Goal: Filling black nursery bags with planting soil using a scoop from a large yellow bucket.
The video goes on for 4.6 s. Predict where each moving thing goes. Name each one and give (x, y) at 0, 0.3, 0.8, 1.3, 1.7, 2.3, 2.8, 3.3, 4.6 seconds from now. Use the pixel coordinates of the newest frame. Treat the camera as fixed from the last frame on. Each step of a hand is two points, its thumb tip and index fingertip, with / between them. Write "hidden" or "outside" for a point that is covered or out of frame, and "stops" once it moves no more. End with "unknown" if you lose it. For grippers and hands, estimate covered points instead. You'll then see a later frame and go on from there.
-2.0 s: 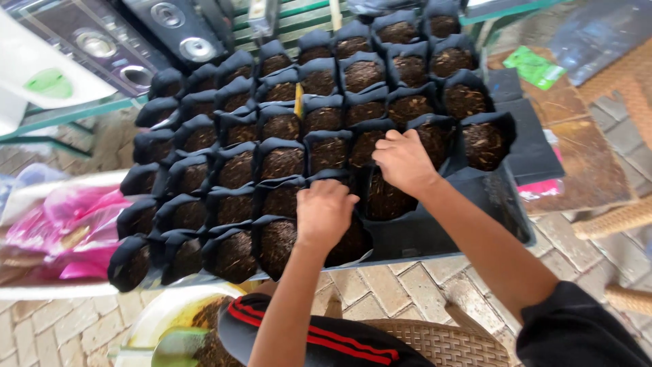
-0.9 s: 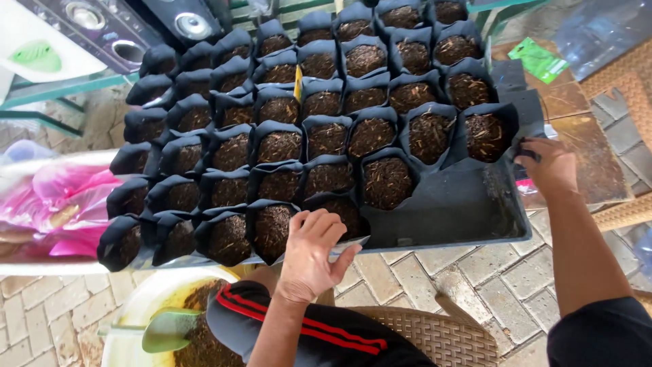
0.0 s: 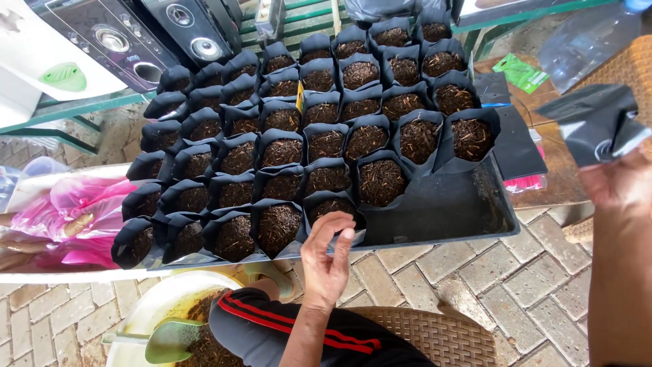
black plastic nursery bag: (596, 124) (439, 230) (385, 244) (368, 225) (244, 242) outside outside outside outside
left hand: (353, 230)/(354, 223) (411, 239)/(390, 215) (362, 245)/(359, 240) (337, 244)/(337, 244) (228, 260)/(225, 255) outside outside outside outside
right hand: (608, 129)/(595, 107) (498, 235)/(467, 225) (426, 249)/(417, 237) (422, 215)/(419, 215) (287, 229)/(301, 228) outside (227, 337)/(229, 341) (237, 348)/(235, 355) outside

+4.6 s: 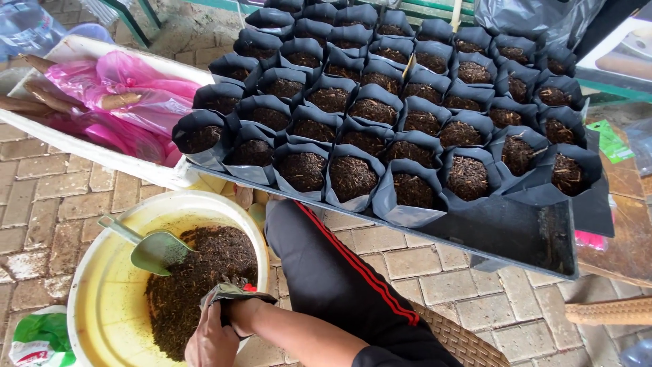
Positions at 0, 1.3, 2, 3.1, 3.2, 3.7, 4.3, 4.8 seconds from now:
black plastic nursery bag: (234, 304) (234, 307) (235, 303) (206, 305) (224, 290) (248, 271) (223, 282) (206, 278)
trowel with red handle: (248, 288) (248, 288) (248, 288) (248, 288) (248, 288) (248, 288) (248, 288) (343, 322)
left hand: (218, 326)/(216, 299) (217, 323)/(226, 303) (213, 318)/(217, 295) (191, 307)/(180, 282) (203, 296)/(193, 270) (214, 289)/(239, 291) (205, 302)/(211, 296) (169, 323)/(176, 318)
right hand: (229, 321)/(226, 322) (242, 321)/(234, 311) (235, 318)/(221, 306) (229, 336)/(213, 324) (238, 315)/(227, 318) (247, 281)/(243, 274) (198, 246)/(185, 246) (321, 322)/(330, 320)

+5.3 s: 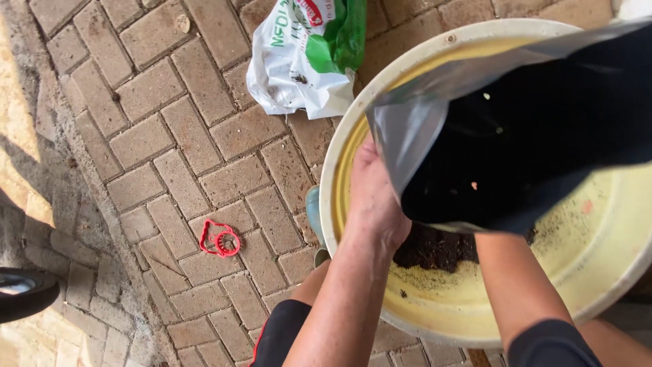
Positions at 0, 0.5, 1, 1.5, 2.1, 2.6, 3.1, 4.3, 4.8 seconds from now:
black plastic nursery bag: (509, 133) (464, 100) (451, 94) (427, 88) (421, 90) (361, 103) (398, 139) (397, 158) (424, 180)
trowel with red handle: (443, 246) (433, 228) (421, 207) (404, 236) (430, 251) (402, 248) (468, 195) (503, 269) (557, 250)
left hand: (407, 133)/(413, 128) (381, 118)/(385, 103) (385, 100)/(390, 82) (377, 82)/(376, 55) (365, 73)/(374, 51) (345, 108)/(350, 98) (324, 121)/(330, 113) (343, 127)/(351, 132) (367, 140)/(377, 146)
right hand: (450, 173)/(450, 179) (396, 178)/(401, 172) (428, 207)/(425, 208) (406, 240)/(402, 243) (434, 257)/(427, 258) (411, 254)/(405, 255) (471, 200)/(466, 201) (511, 269)/(501, 242) (568, 239)/(544, 233)

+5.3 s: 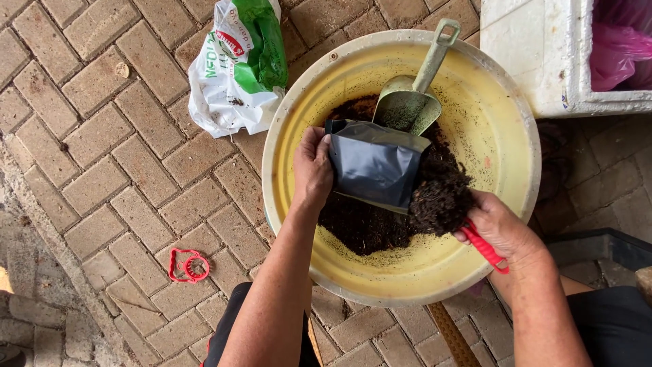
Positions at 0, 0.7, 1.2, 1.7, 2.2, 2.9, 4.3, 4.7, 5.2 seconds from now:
black plastic nursery bag: (375, 165) (403, 168) (387, 153) (357, 141) (352, 136) (305, 142) (410, 178) (411, 178) (413, 171)
trowel with red handle: (458, 218) (466, 234) (473, 171) (411, 172) (394, 196) (375, 222) (521, 217) (513, 207) (468, 186)
left hand: (327, 135)/(334, 141) (349, 148)/(360, 152) (322, 129)/(365, 138) (278, 117)/(321, 121) (258, 129)/(294, 130) (226, 123)/(270, 116) (329, 147)/(378, 141) (328, 147)/(382, 143) (331, 139)/(388, 144)
right hand: (457, 209)/(445, 205) (447, 179)/(434, 180) (492, 180)/(484, 177) (416, 166)/(414, 167) (350, 173)/(350, 164) (381, 218)/(372, 204) (515, 212)/(480, 185) (510, 181)/(483, 170) (486, 193)/(484, 189)

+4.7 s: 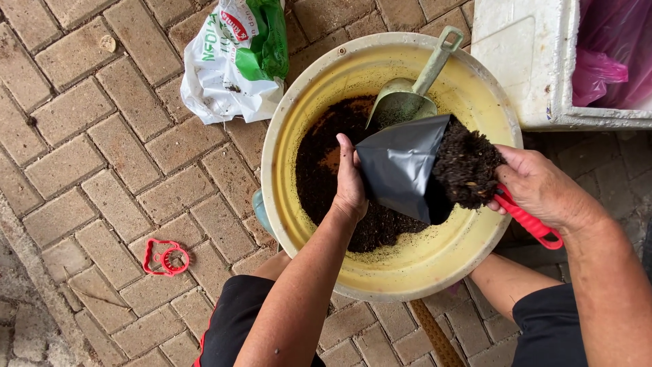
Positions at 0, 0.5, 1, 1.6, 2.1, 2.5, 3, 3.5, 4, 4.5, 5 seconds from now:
black plastic nursery bag: (407, 168) (410, 161) (383, 161) (355, 141) (348, 137) (358, 152) (411, 173) (403, 156) (414, 155) (405, 174) (416, 191)
trowel with red handle: (494, 192) (462, 170) (496, 192) (417, 226) (376, 244) (469, 250) (498, 202) (516, 203) (493, 230) (468, 261) (440, 295)
left hand: (336, 137)/(380, 138) (339, 130)/(386, 140) (323, 125)/(365, 124) (274, 126)/(323, 118) (265, 116)/(310, 114) (294, 128)/(329, 132) (341, 140)/(382, 148) (336, 118)/(379, 124) (336, 109)/(383, 116) (336, 126)/(379, 132) (335, 159)/(378, 155)
right hand: (491, 169)/(468, 161) (476, 172)/(474, 169) (502, 194)/(500, 191) (380, 243)/(378, 242) (370, 232)/(371, 223) (470, 235)/(459, 229) (515, 188)/(508, 176) (521, 201)/(517, 197) (405, 220)/(408, 214) (402, 219)/(418, 204) (476, 197)/(470, 183)

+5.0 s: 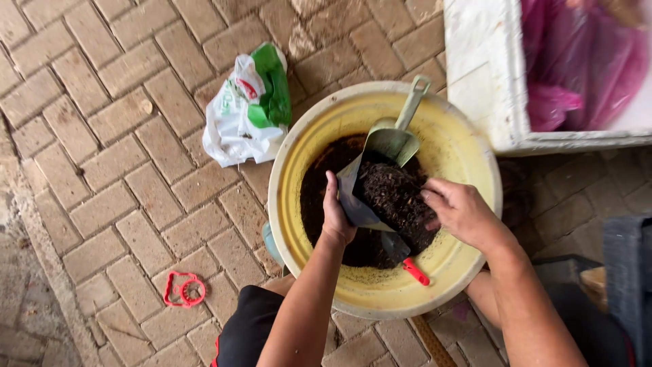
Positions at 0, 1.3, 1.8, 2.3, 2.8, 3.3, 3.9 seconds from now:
black plastic nursery bag: (385, 194) (394, 219) (399, 214) (406, 216) (413, 218) (421, 208) (430, 227)
left hand: (326, 171)/(359, 170) (329, 220)/(367, 195) (341, 217)/(359, 199) (336, 218)/(370, 193) (341, 212)/(374, 190) (354, 203)/(377, 190) (365, 214)/(372, 211)
right hand: (423, 194)/(422, 187) (441, 191)/(447, 202) (468, 224)/(460, 217) (469, 233)/(466, 242) (483, 231)/(476, 240) (485, 217)/(484, 219) (564, 286)/(560, 261)

